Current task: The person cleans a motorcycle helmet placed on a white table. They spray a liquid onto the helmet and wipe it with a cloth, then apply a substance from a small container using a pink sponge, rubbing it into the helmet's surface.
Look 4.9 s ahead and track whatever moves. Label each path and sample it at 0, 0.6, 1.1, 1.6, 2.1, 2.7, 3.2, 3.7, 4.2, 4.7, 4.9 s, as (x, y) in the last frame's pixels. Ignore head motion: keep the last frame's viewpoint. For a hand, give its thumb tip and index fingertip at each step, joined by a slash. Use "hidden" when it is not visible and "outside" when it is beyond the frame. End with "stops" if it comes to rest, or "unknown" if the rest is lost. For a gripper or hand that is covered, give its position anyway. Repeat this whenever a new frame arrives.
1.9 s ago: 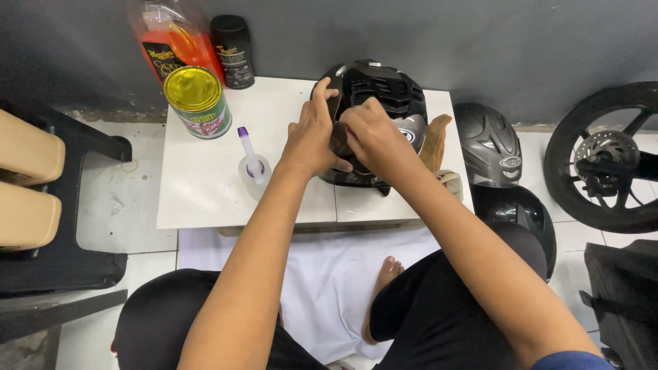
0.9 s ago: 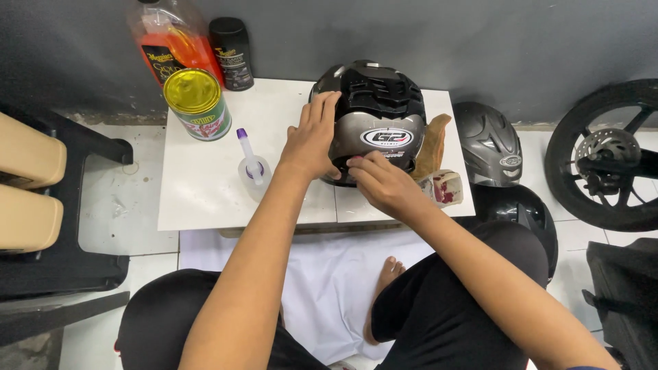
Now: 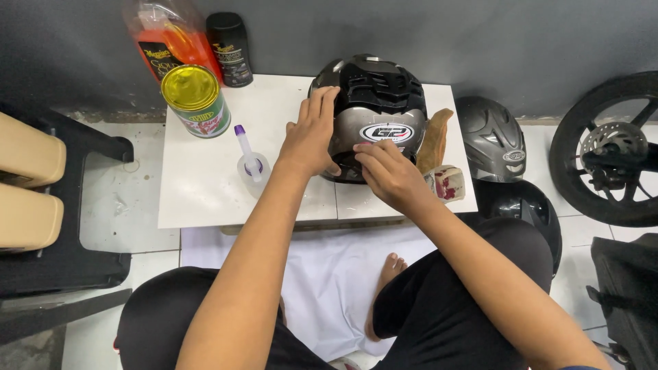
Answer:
pink sponge: hidden hidden hidden (349, 175) (346, 173) (364, 175) (383, 167) (400, 163) (417, 159) (401, 179) (395, 177)
glossy gray and black G2 helmet: (368, 118) (369, 118) (370, 117) (369, 118) (369, 119) (369, 119) (371, 121) (382, 127) stops
left hand: (335, 174)/(339, 93) (335, 174)/(339, 93) (336, 174)/(339, 92) (317, 159)/(337, 95) (309, 156)/(337, 95) (311, 159)/(335, 95) (316, 158)/(334, 94) (376, 167)/(347, 81) (381, 153)/(363, 83) stops
right hand: (362, 161)/(357, 159) (368, 163)/(362, 165) (357, 187)/(355, 191) (349, 186)/(349, 192) (343, 183)/(343, 188) (360, 184)/(363, 191) (386, 169)/(384, 184) (388, 178)/(390, 192) (411, 159)/(418, 154) (395, 175)/(402, 170) (363, 181)/(365, 173)

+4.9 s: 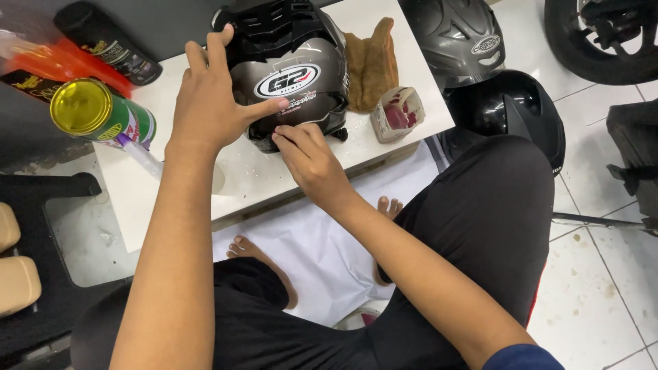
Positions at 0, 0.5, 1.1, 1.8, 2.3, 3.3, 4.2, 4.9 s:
pink sponge: (309, 127) (290, 128) (298, 126) (308, 125) (333, 115) (345, 81) (346, 75) (332, 70)
right hand: (279, 144)/(276, 135) (288, 138)/(284, 144) (269, 140)/(264, 135) (303, 126)/(308, 126) (331, 107)/(340, 113) (336, 76)/(345, 72) (338, 74)/(345, 55) (324, 72)/(327, 60)

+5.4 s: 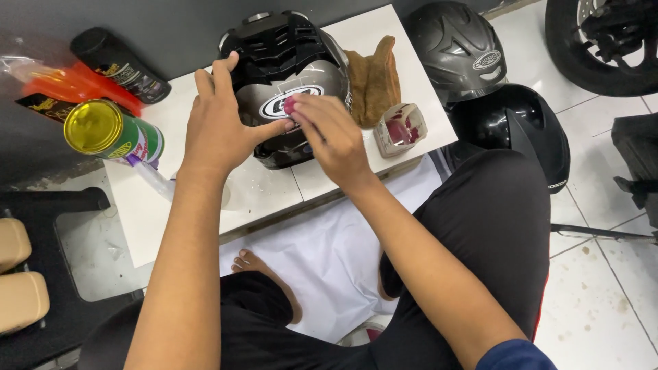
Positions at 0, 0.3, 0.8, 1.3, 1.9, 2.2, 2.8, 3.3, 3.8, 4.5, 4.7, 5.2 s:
pink sponge: (292, 106) (319, 88) (289, 102) (328, 85) (287, 99) (307, 105) (304, 136) (337, 138) (342, 147) (339, 151) (328, 154) (343, 148)
right hand: (293, 116)/(290, 105) (316, 97)/(320, 84) (295, 112)/(291, 105) (324, 94)/(325, 80) (282, 106)/(281, 100) (301, 110)/(302, 103) (299, 143)/(301, 142) (334, 133)/(339, 135) (344, 139)/(348, 141) (343, 143)/(346, 146) (328, 148)/(333, 151) (345, 138)/(350, 142)

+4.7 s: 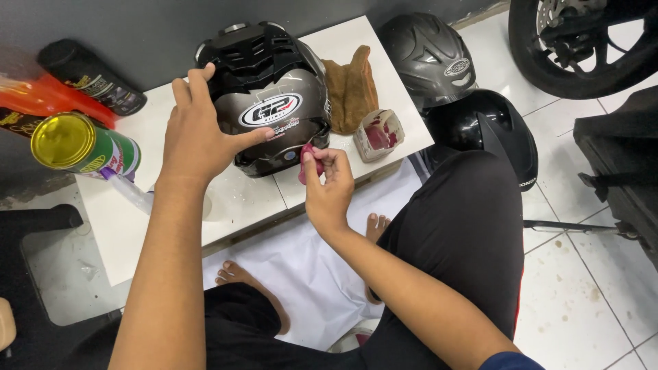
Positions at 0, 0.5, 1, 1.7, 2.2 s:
pink sponge: (309, 161) (323, 156) (327, 155) (312, 161) (315, 154)
right hand: (309, 156)/(314, 159) (326, 146)/(331, 149) (330, 146)/(334, 149) (315, 151)/(321, 156) (317, 145)/(321, 150)

